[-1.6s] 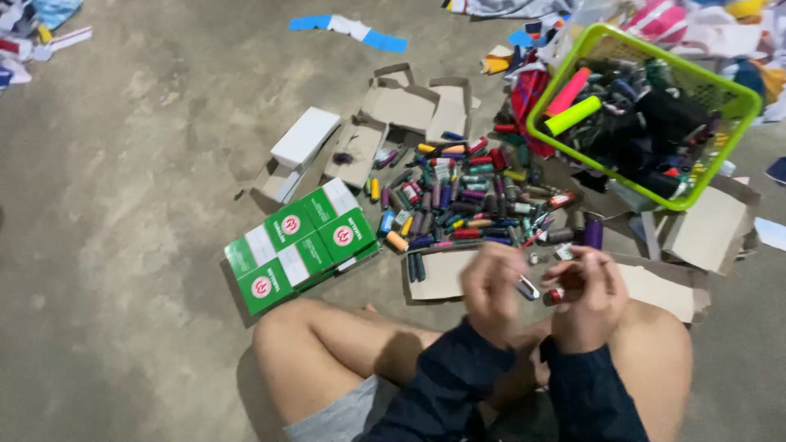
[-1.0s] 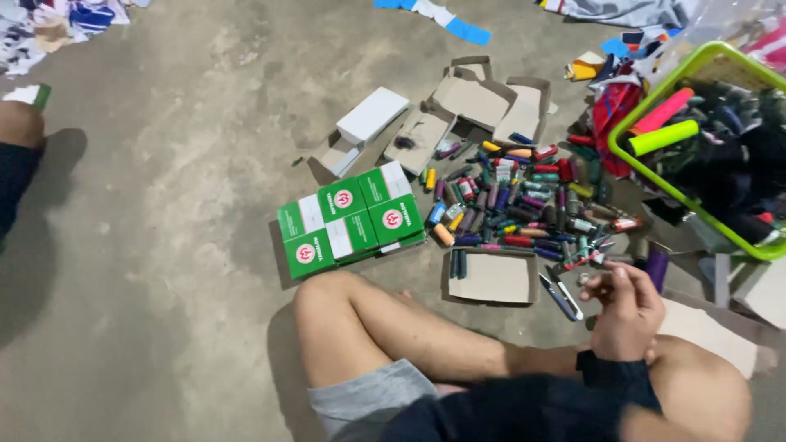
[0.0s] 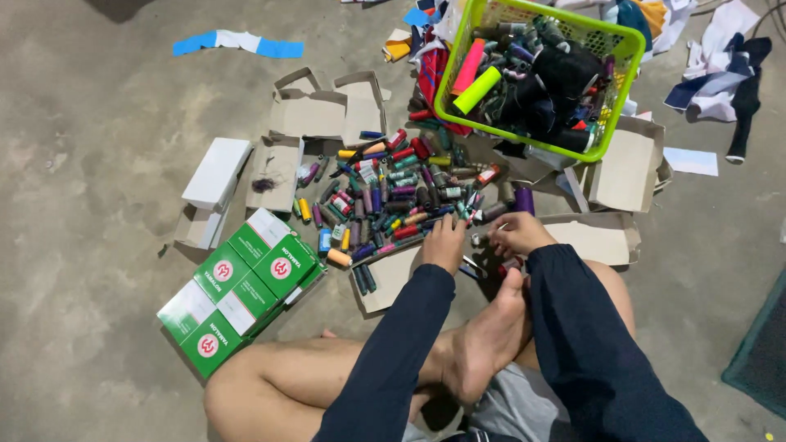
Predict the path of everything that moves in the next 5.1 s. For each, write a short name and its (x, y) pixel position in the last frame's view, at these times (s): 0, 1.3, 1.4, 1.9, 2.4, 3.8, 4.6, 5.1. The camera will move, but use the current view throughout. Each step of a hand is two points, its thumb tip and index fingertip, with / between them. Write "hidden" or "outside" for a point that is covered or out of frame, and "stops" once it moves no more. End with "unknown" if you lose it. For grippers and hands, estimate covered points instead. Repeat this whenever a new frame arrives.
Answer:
dark teal thread spool: hidden hidden hidden hidden hidden (406, 244) (460, 198) (454, 200)
red-handled scissors: (489, 231) (491, 217) (453, 235) (437, 254) (435, 245) hidden (453, 238) (453, 238)
left hand: (457, 235)/(458, 231) (372, 274)/(345, 272) (374, 275)/(349, 269) (368, 262)/(346, 262) (383, 231)/(376, 225) (409, 261)/(414, 255) (374, 212)/(378, 189) (410, 257)/(406, 260)
right hand: (488, 238)/(487, 236) (473, 226)/(483, 226) (444, 247)/(455, 246) (439, 266)/(450, 254) (433, 256)/(444, 242) (413, 250)/(410, 235) (469, 203)/(470, 199) (469, 204)/(469, 203)

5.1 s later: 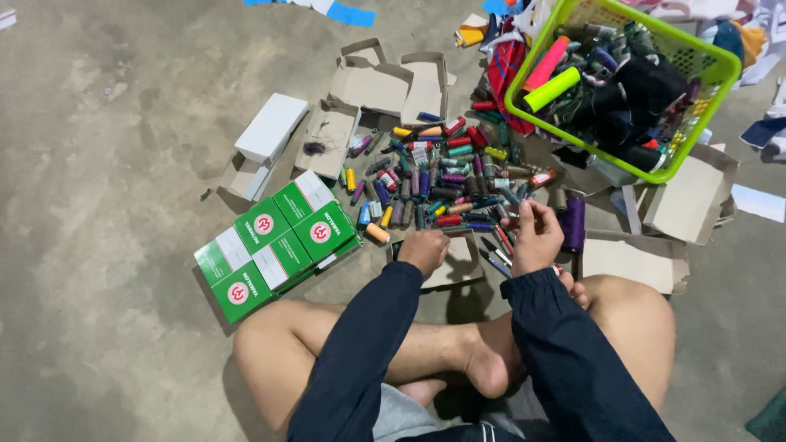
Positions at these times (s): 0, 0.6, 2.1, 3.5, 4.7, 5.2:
dark teal thread spool: (510, 196) (507, 197) (460, 221) (441, 235) stops
left hand: (447, 246)/(442, 249) (440, 243)/(442, 228) (433, 245)/(439, 250) (449, 249)/(446, 236) (443, 244)/(440, 243) (448, 254)/(449, 254)
right hand: (525, 203)/(525, 202) (523, 203)/(523, 201) (470, 232)/(467, 222) (455, 239)/(450, 232) stops

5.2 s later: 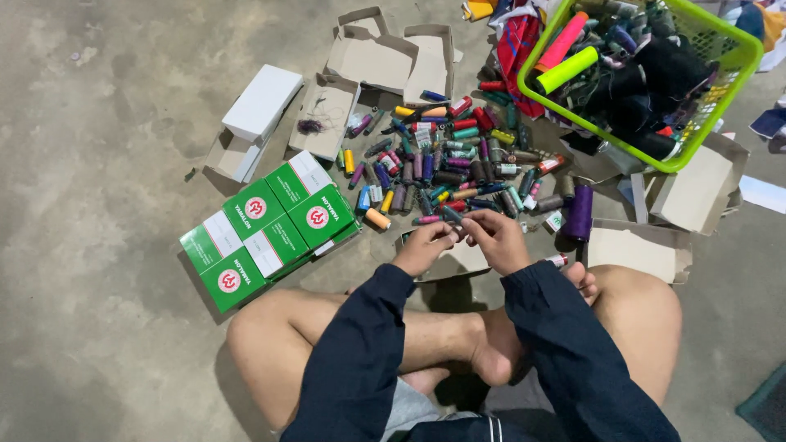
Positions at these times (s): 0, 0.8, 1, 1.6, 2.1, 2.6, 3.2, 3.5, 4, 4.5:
dark teal thread spool: (452, 215) (472, 199) (475, 197) (454, 216) (457, 224) (488, 211) hidden hidden hidden (444, 224)
red-handled scissors: hidden hidden hidden hidden hidden hidden hidden (508, 193) (471, 210) hidden
left hand: (454, 238)/(455, 237) (455, 231)/(462, 228) (444, 221)/(444, 217) (456, 238)/(462, 221) (448, 214)/(445, 240) (399, 194)/(417, 191) (410, 197)/(426, 196) (414, 199)/(430, 194) (413, 196)/(425, 190) (418, 198)/(425, 188)
right hand: (465, 222)/(462, 218) (485, 206)/(483, 201) (488, 203)/(485, 197) (468, 218)/(464, 216) (465, 220)/(460, 216) (516, 222)/(523, 213) (515, 214)/(527, 213) (510, 203)/(515, 199) (477, 213)/(467, 207) (454, 236)/(452, 221)

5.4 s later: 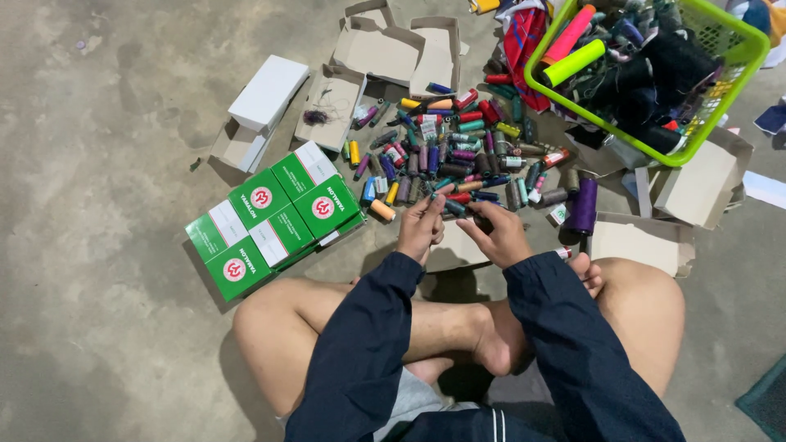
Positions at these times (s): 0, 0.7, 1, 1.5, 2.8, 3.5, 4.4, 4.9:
dark teal thread spool: (456, 207) (489, 195) (467, 203) (442, 230) (426, 234) stops
left hand: (441, 195)/(450, 187) (439, 195)/(448, 187) (450, 206)/(447, 186) (330, 312)/(377, 272) (420, 204)/(424, 190) (426, 199)/(426, 188) stops
right hand: (460, 219)/(467, 206) (487, 200)/(500, 183) (471, 212)/(471, 201) (444, 237)/(449, 232) (459, 193)/(448, 191) (460, 193)/(450, 192) (434, 222)/(433, 234) (438, 216)/(440, 196)

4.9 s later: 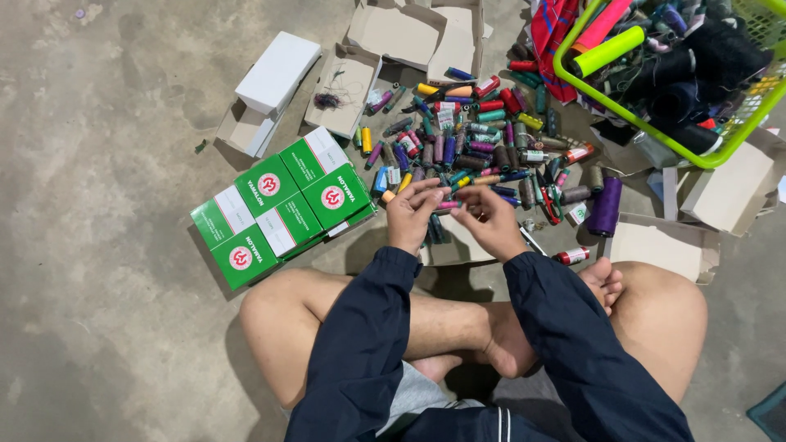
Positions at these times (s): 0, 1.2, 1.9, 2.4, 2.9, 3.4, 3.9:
left hand: (443, 192)/(440, 180) (447, 197)/(453, 177) (447, 191)/(456, 177) (405, 166)/(412, 159) (323, 152)/(332, 147) (332, 148)/(338, 144) (402, 168)/(392, 158)
right hand: (454, 212)/(457, 190) (465, 199)/(463, 193) (464, 201)/(464, 195) (473, 175)/(466, 189) (386, 144)/(386, 144) (369, 91)/(372, 97) (499, 195)/(506, 179)

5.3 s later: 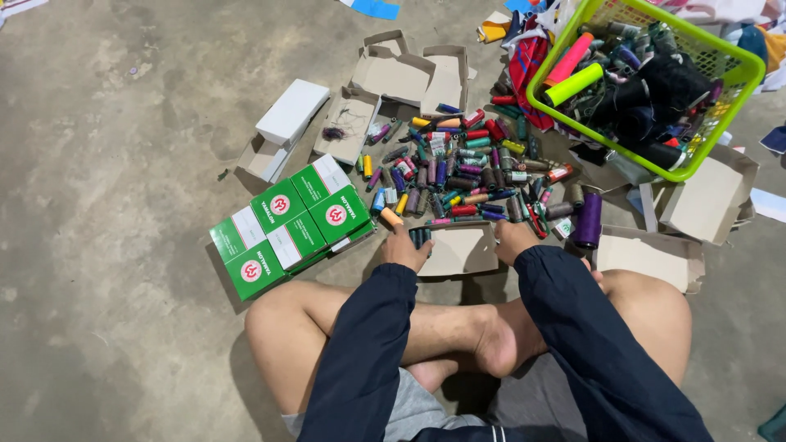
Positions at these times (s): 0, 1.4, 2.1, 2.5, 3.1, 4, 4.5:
gray-teal thread spool: hidden hidden hidden hidden (425, 206) (419, 227) (442, 231)
left hand: (429, 241)/(401, 231) (436, 201)/(436, 201) (443, 213)/(445, 198) (435, 199)/(437, 200) (434, 211)/(424, 218) (415, 242)/(405, 236) (434, 241)/(430, 231)
right hand: (496, 248)/(499, 238) (495, 234)/(497, 228) (497, 232)/(497, 226) (495, 231)/(496, 226) (493, 229)/(494, 225) (489, 217)/(488, 206) (455, 235)/(450, 217)

